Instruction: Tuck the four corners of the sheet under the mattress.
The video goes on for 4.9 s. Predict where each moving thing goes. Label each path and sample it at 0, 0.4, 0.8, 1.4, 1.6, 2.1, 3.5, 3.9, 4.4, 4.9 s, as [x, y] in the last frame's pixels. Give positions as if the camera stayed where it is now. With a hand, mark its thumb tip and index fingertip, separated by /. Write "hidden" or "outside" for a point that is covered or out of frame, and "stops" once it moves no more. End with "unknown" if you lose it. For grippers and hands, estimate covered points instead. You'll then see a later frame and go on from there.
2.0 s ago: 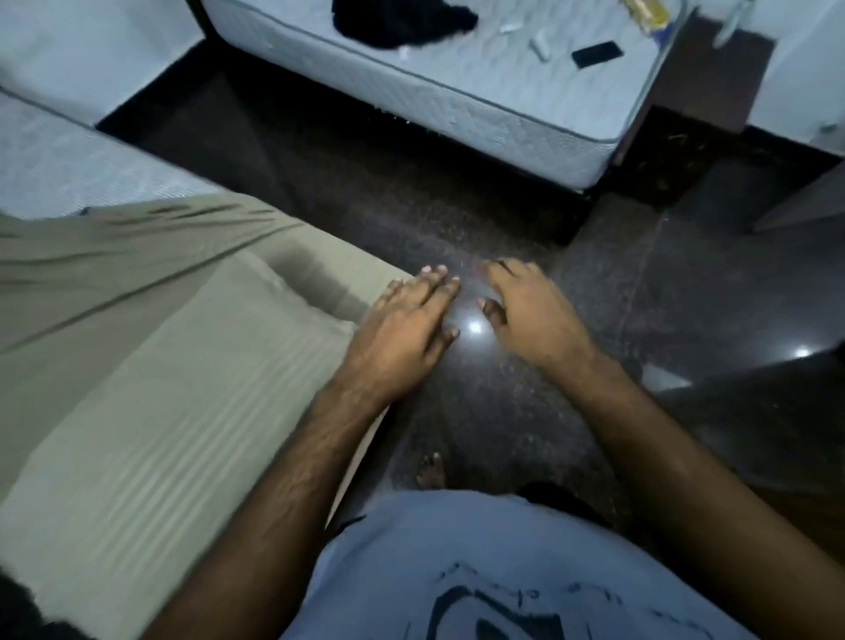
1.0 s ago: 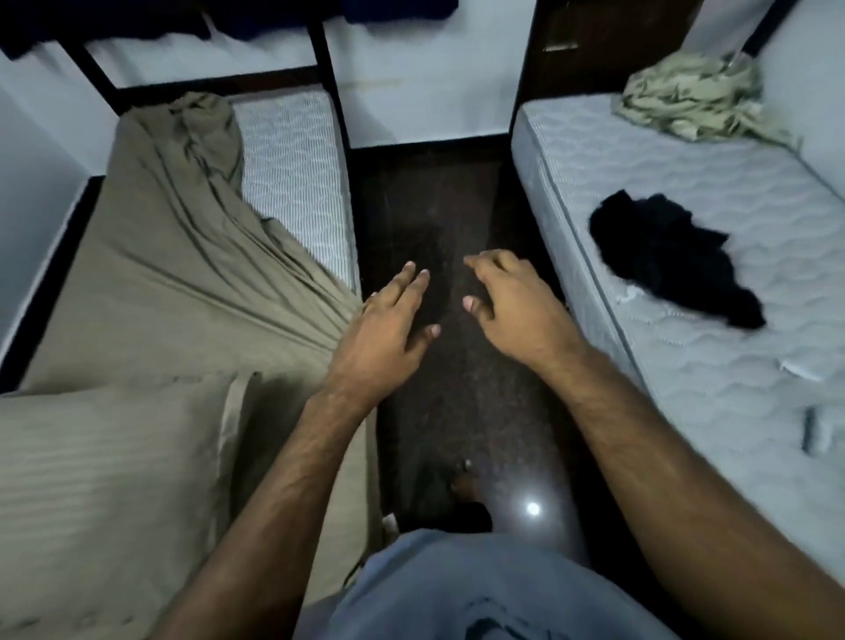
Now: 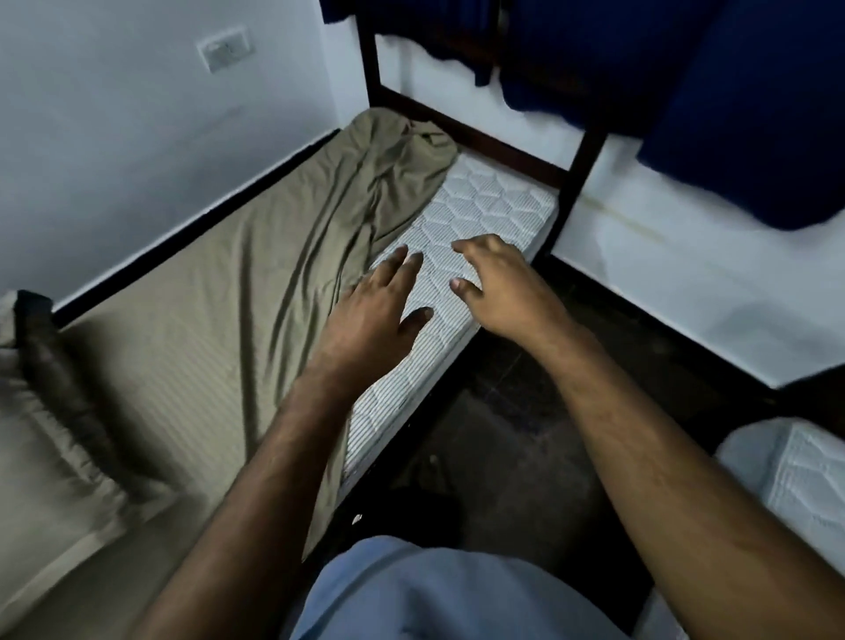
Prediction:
olive-beige striped bed sheet: [224, 323] [224, 323] [224, 323] [262, 317] [263, 318] [311, 266] [426, 173] [408, 175] [416, 185] [437, 192]
left hand: [428, 311]/[412, 253] [426, 208]/[408, 176] [410, 203]/[387, 195] [392, 261]/[375, 262] [391, 269]/[375, 272] [411, 229]/[408, 223] [566, 162]/[561, 170] [556, 159]/[560, 158] [560, 156]/[562, 155] [576, 188]/[575, 200]
right hand: [453, 279]/[456, 242] [457, 174]/[455, 158] [413, 185]/[409, 180] [374, 263]/[360, 259] [361, 253]/[361, 253] [412, 210]/[407, 208] [572, 150]/[556, 174] [567, 160]/[541, 171] [571, 153]/[560, 150] [613, 191]/[605, 192]

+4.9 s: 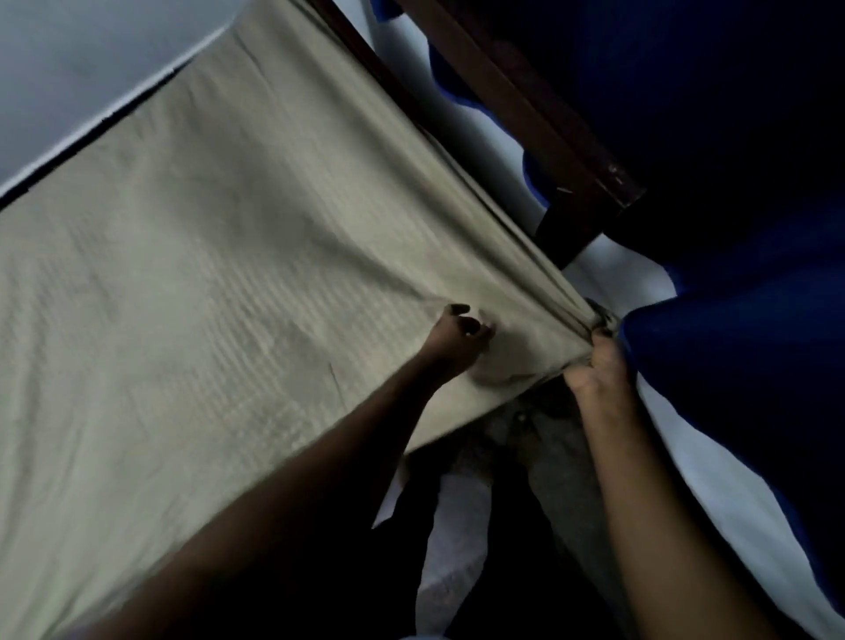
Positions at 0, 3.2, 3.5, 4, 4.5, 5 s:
olive-beige striped bed sheet: [211, 290] [303, 359] [283, 350] [292, 332] [295, 366] [310, 374]
left hand: [491, 329]/[483, 349] [451, 362]/[443, 330] [413, 369]/[361, 325] [406, 357]/[373, 335] [427, 358]/[382, 345] [460, 353]/[426, 326]
right hand: [589, 329]/[576, 322] [472, 338]/[488, 304] [454, 332]/[428, 288] [449, 317]/[429, 304] [446, 344]/[446, 312] [497, 314]/[507, 292]

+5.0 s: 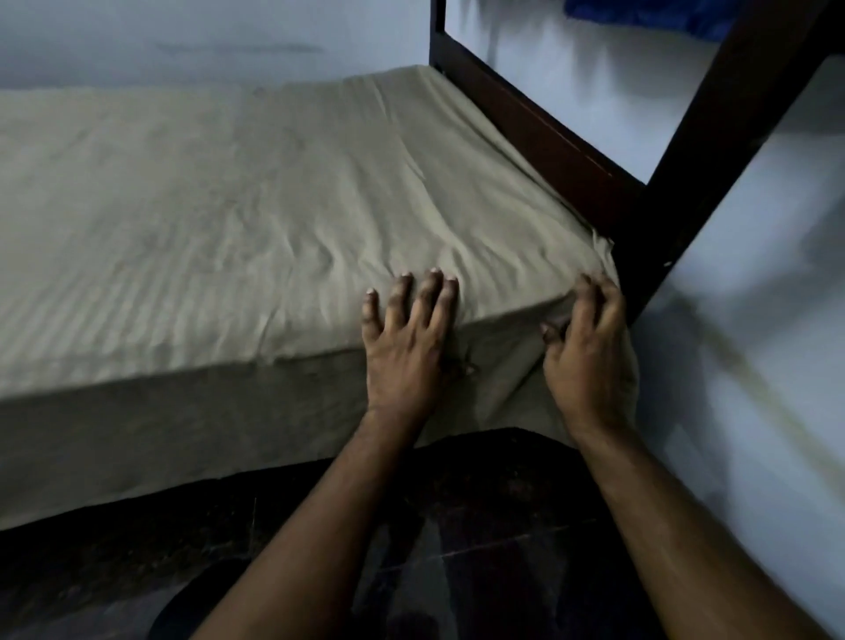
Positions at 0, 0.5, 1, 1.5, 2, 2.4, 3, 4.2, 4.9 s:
olive-beige striped bed sheet: [224, 251] [252, 238] [265, 248] [261, 280] [318, 291] [345, 285] [346, 270] [353, 275] [362, 241]
left hand: [473, 369]/[443, 278] [458, 336]/[456, 293] [452, 420]/[471, 372] [439, 441]/[417, 401] [437, 432]/[421, 402] [482, 407]/[467, 384] [480, 414]/[466, 382] [503, 421]/[499, 390] unknown
right hand: [555, 326]/[586, 280] [593, 330]/[604, 338] [585, 365]/[590, 362] [495, 430]/[481, 389] [500, 429]/[504, 390] [486, 407]/[497, 373] [544, 401]/[539, 372] [517, 378]/[517, 373] [555, 372]/[573, 340]

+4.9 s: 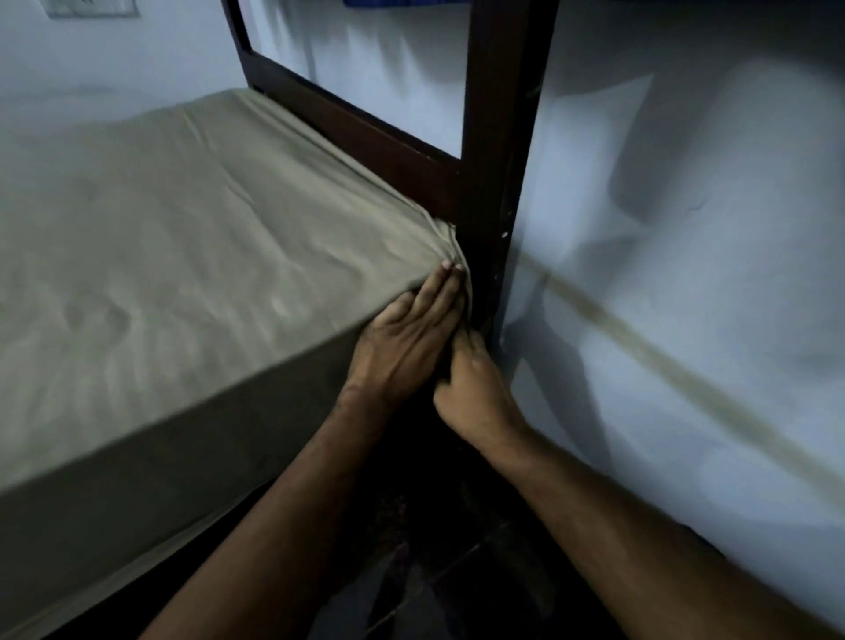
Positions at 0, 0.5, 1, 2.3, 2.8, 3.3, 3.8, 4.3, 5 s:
olive-beige striped bed sheet: [172, 290] [151, 274] [160, 262] [171, 268] [173, 272] [165, 275] [100, 289] outside outside
right hand: [441, 373]/[451, 334] [415, 379]/[450, 308] [411, 377]/[451, 316] [388, 383]/[435, 342] [433, 356]/[429, 334] [409, 361]/[424, 343] [416, 378]/[437, 354] [421, 322]/[433, 332] [356, 211]/[410, 205]

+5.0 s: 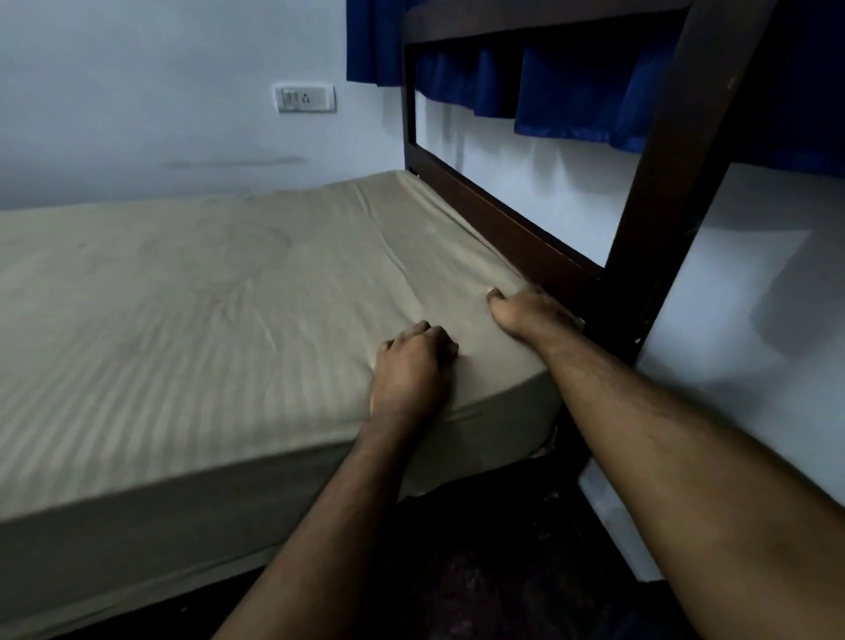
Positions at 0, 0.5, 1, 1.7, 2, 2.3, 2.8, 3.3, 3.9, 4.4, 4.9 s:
olive-beige striped bed sheet: [211, 343] [213, 339] [225, 315] [217, 320] [202, 320] [196, 321] [197, 328] [218, 327] [227, 326] [265, 313] [257, 320]
left hand: [450, 342]/[447, 349] [442, 324]/[413, 305] [423, 314]/[420, 318] [451, 332]/[433, 320] [475, 345]/[461, 343] [458, 343]/[452, 347] [493, 376]/[464, 357] [509, 392]/[503, 387] [504, 414]/[494, 413] [555, 388]/[543, 369] [558, 391]/[552, 385]
right hand: [492, 291]/[539, 291] [456, 293]/[464, 298] [450, 297]/[456, 303] [458, 323]/[459, 319] [508, 342]/[519, 347] [509, 362]/[506, 359] [527, 399]/[540, 408] [541, 364]/[546, 371] [547, 389]/[549, 402] [582, 371]/[570, 352] [597, 371]/[585, 372]

